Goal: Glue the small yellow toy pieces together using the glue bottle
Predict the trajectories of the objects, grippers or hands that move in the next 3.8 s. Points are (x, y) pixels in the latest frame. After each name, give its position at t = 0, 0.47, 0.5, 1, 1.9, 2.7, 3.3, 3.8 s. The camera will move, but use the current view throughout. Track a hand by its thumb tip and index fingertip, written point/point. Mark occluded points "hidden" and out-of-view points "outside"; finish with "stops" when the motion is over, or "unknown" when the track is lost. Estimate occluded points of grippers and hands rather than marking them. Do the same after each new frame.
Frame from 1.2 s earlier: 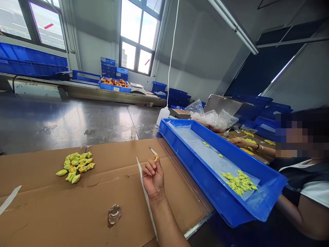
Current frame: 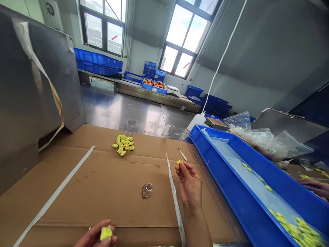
small flat yellow toy piece: (178, 163) (167, 192) (166, 193) (152, 187) (147, 187) stops
right hand: (180, 163)/(182, 162) (168, 192)/(170, 186) (167, 193)/(168, 188) (153, 185)/(152, 188) (147, 184)/(149, 187) stops

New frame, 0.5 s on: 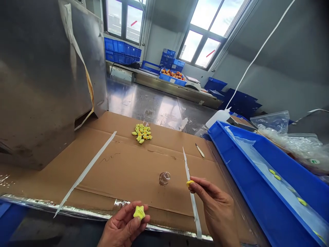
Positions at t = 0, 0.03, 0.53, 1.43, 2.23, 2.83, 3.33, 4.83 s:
small flat yellow toy piece: (190, 183) (188, 183) (173, 176) (168, 175) (167, 174) (167, 175) (169, 174) (171, 175)
right hand: (191, 183)/(192, 178) (190, 183)/(190, 179) (175, 174)/(173, 176) (168, 171)/(169, 175) (169, 172)/(168, 174) (169, 172)/(168, 174) (170, 172)/(170, 174) (172, 171)/(173, 173)

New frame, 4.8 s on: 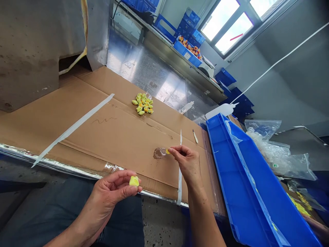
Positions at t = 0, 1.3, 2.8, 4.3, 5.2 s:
small flat yellow toy piece: (168, 152) (153, 175) (174, 150) (137, 177) (135, 182)
left hand: (138, 183)/(137, 175) (134, 182)/(132, 174) (135, 182)/(134, 177) (133, 184)/(132, 175) (135, 189)/(131, 182)
right hand: (170, 147)/(170, 149) (154, 170)/(154, 171) (175, 146)/(175, 149) (138, 175)/(136, 177) (140, 179)/(135, 186)

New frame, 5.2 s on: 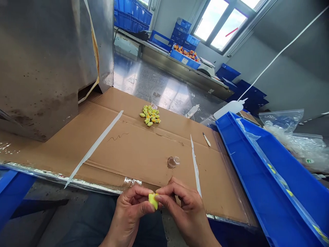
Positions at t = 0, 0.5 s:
small flat yellow toy piece: (156, 196) (161, 201)
right hand: (160, 193)/(157, 200) (160, 202)/(156, 198)

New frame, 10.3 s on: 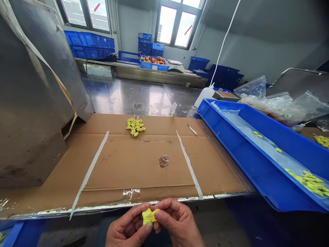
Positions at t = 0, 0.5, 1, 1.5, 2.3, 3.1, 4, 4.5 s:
small flat yellow toy piece: (155, 215) (164, 217) (173, 201) (165, 158) (164, 157) (164, 157) (168, 154) (168, 156)
right hand: (156, 213)/(155, 210) (163, 212)/(160, 216) (176, 197)/(172, 193) (167, 155)/(165, 157) (165, 155)/(164, 157) (164, 155)/(164, 158) (168, 151)/(168, 153) (167, 154)/(167, 155)

